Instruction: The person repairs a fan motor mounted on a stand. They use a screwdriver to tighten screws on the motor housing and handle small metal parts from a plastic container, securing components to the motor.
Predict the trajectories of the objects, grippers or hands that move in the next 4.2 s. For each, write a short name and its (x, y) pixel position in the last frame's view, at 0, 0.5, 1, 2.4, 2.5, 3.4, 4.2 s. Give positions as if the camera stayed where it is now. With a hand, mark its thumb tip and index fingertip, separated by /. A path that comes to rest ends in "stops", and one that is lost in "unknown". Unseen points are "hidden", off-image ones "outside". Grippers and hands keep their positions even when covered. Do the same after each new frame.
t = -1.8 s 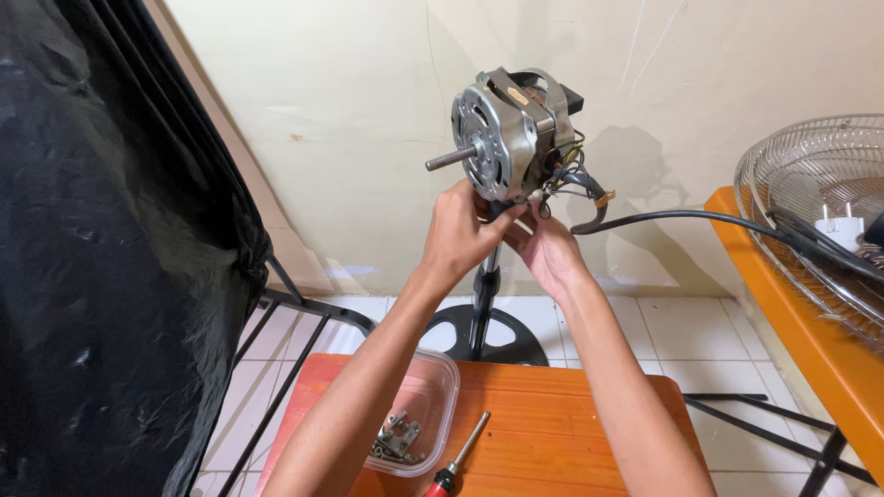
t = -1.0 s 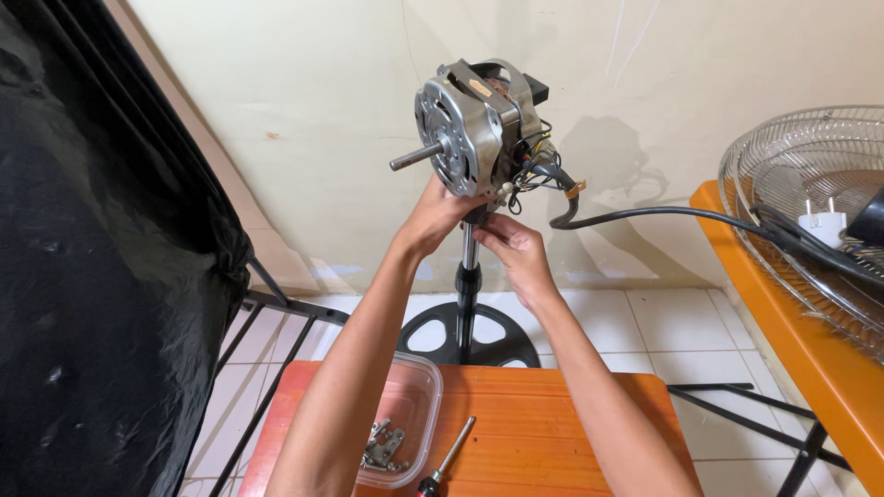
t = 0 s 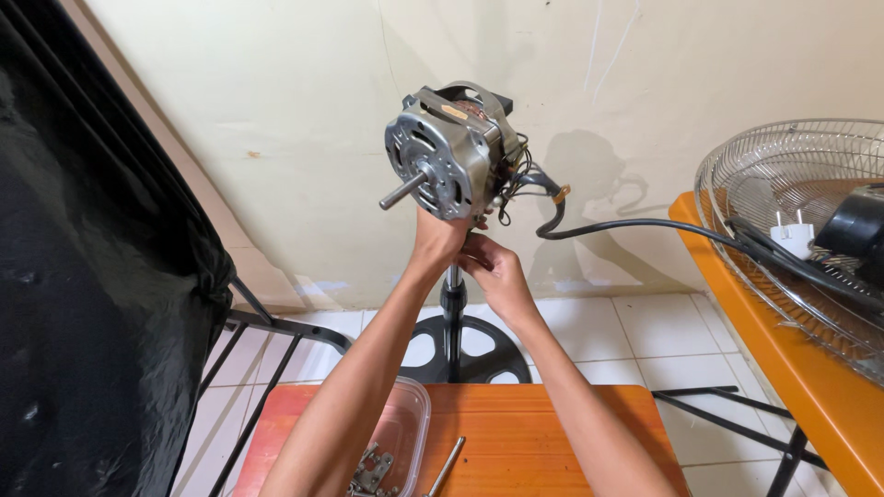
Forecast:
silver fan motor with wires: (450, 148) (450, 145) (449, 140) (446, 134) (446, 134) (443, 127) (430, 81)
left hand: (473, 196)/(476, 192) (471, 199)/(474, 191) (470, 196)/(473, 188) (472, 184)/(469, 175) (473, 188)/(468, 181) (462, 192)/(480, 176) (464, 140)/(470, 138)
right hand: (463, 259)/(456, 246) (460, 259)/(453, 244) (461, 258)/(455, 242) (456, 259)/(450, 238) (453, 259)/(449, 241) (457, 261)/(453, 237) (428, 250)/(442, 235)

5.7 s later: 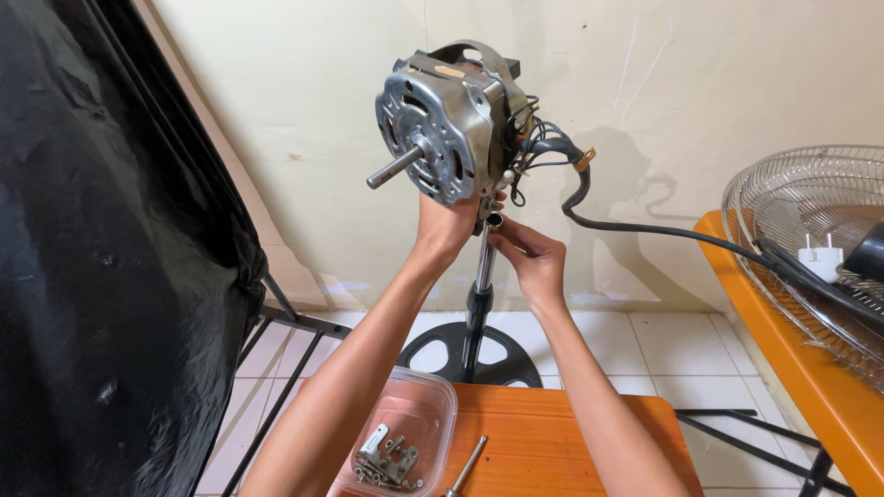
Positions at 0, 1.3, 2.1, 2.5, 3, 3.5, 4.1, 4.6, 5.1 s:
silver fan motor with wires: (450, 121) (490, 132) (505, 142) (494, 138) (484, 152) (486, 154) (483, 147) (491, 150) (492, 150)
left hand: (483, 174)/(490, 171) (504, 186)/(505, 184) (504, 197)/(503, 186) (508, 183)/(504, 173) (492, 202)/(491, 186) (491, 213)/(483, 194) (494, 209)/(491, 209) (487, 241)/(486, 218) (489, 243)/(493, 215)
right hand: (494, 239)/(497, 216) (492, 242)/(490, 228) (488, 240)/(488, 227) (510, 236)/(511, 200) (498, 227)/(499, 208) (499, 243)/(503, 215) (501, 243)/(518, 206) (524, 232)/(511, 218) (523, 230)/(514, 219)

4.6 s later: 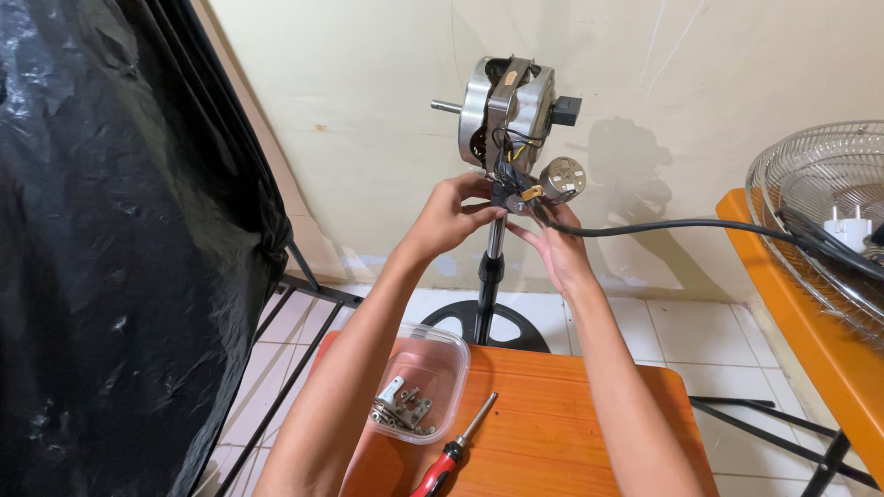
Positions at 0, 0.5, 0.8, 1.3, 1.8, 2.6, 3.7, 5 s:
clear plastic container of metal parts: (420, 382) (420, 382) (420, 382) (420, 382) (420, 382) (419, 380) (448, 352) (409, 366)
small metal screw: hidden hidden hidden hidden hidden hidden (477, 351) (466, 326)
left hand: (500, 212)/(500, 190) (502, 215)/(507, 187) (498, 215)/(502, 195) (484, 219)/(489, 191) (463, 235)/(487, 199) (407, 343)/(415, 310) (422, 301)/(426, 290) (420, 335)/(419, 299)
right hand: (537, 204)/(525, 192) (536, 204)/(527, 194) (527, 219)/(531, 197) (525, 220)/(530, 199) (541, 202)/(528, 193) (479, 285)/(497, 243) (480, 349)/(484, 338) (477, 329)/(468, 319)

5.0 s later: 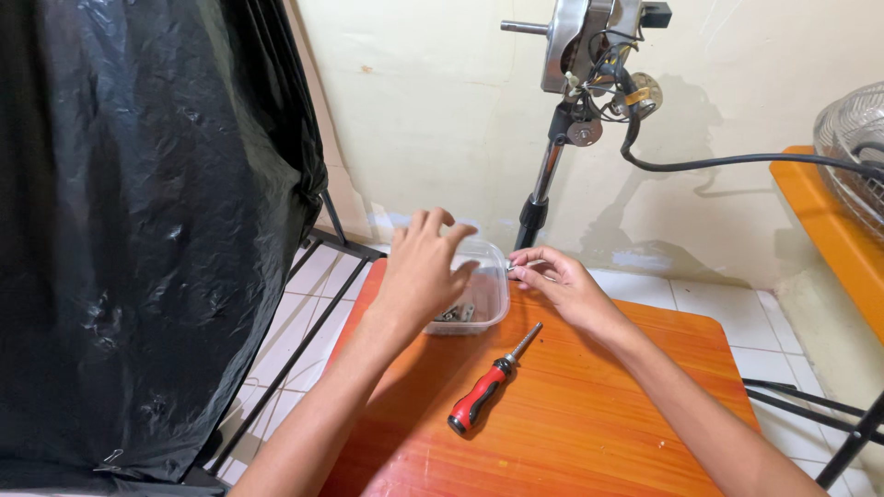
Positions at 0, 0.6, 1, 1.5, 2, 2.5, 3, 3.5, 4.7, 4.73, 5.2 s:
clear plastic container of metal parts: (463, 287) (464, 288) (451, 293) (442, 298) stops
red and black screwdriver: (499, 371) (499, 371) (505, 373) (521, 381) (591, 307) (564, 231) (538, 218) (525, 212) (543, 206) (543, 206) (557, 205)
small metal screw: (510, 268) (526, 316) (509, 342) (516, 326) (593, 246) (616, 179) (584, 170) (564, 160) (563, 152) stops
left hand: (467, 268)/(469, 232) (453, 279)/(477, 258) (408, 288)/(447, 255) (504, 310)/(498, 303) (577, 324)/(575, 309) (564, 228)/(559, 232) (541, 204)/(539, 222) (534, 206)/(521, 211) (556, 200)/(539, 210) (556, 199)/(540, 211) (560, 186)/(554, 207)
right hand: (522, 270)/(511, 263) (538, 318)/(533, 316) (516, 345)/(516, 339) (527, 334)/(526, 321) (594, 258)/(603, 242) (624, 178)/(648, 178) (600, 180)/(589, 168) (576, 162)/(571, 156) (569, 158)/(563, 158) stops

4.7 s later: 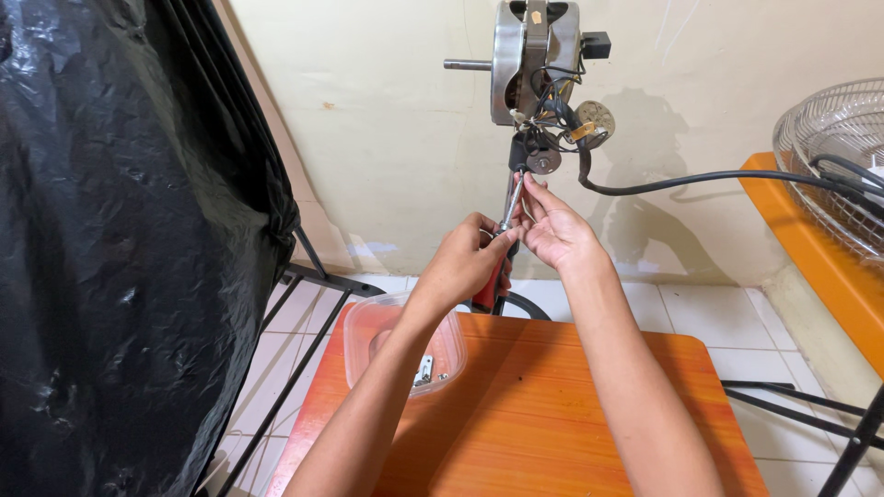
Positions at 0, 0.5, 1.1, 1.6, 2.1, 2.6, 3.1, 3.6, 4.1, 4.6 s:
red and black screwdriver: (497, 242) (511, 240) (509, 239) (505, 232) (503, 226) (501, 217) (497, 213) (463, 207) stops
left hand: (515, 229)/(502, 240) (517, 215)/(515, 234) (524, 219)/(507, 233) (527, 238)/(489, 220) (518, 222)/(486, 214) (511, 238)/(486, 214) (503, 234)/(487, 212) (463, 204)/(459, 194) (465, 224)/(472, 199) (464, 205)/(449, 180)
right hand: (529, 179)/(524, 179) (529, 175)/(524, 179) (530, 174)/(524, 175) (528, 174)/(529, 173) (518, 181)/(506, 178) (526, 175)/(518, 181) (550, 151)/(543, 139) (551, 169)/(570, 161) (548, 169)/(566, 160) (544, 172)/(558, 155)

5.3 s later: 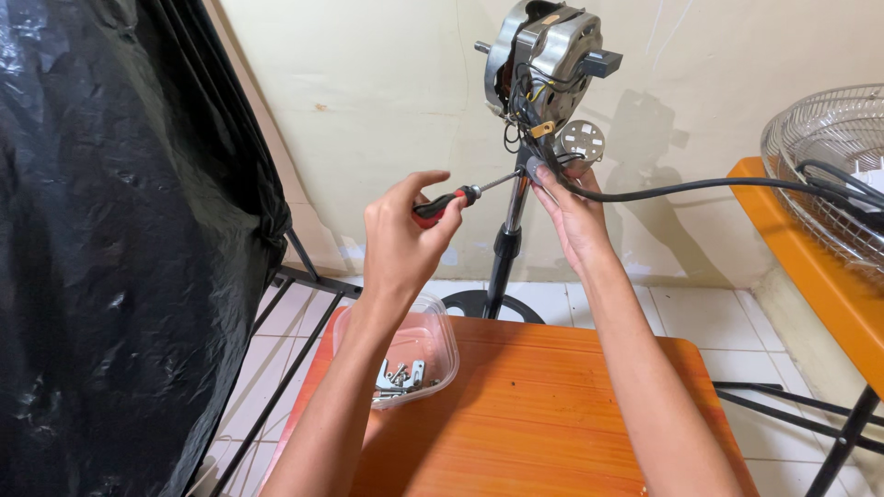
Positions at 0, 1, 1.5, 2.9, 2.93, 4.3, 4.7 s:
red and black screwdriver: (459, 199) (460, 208) (471, 206) (476, 226) (476, 225) (452, 224) (454, 226)
left hand: (458, 201)/(445, 175) (446, 206)/(437, 202) (471, 214)/(453, 204) (480, 225)/(477, 207) (480, 225)/(478, 207) (466, 218)/(461, 215) (466, 221)/(462, 217)
right hand: (542, 174)/(556, 164) (543, 173)/(558, 168) (542, 175)/(558, 171) (527, 188)/(548, 163) (528, 189)/(550, 162) (504, 184)/(533, 173) (515, 186)/(537, 155)

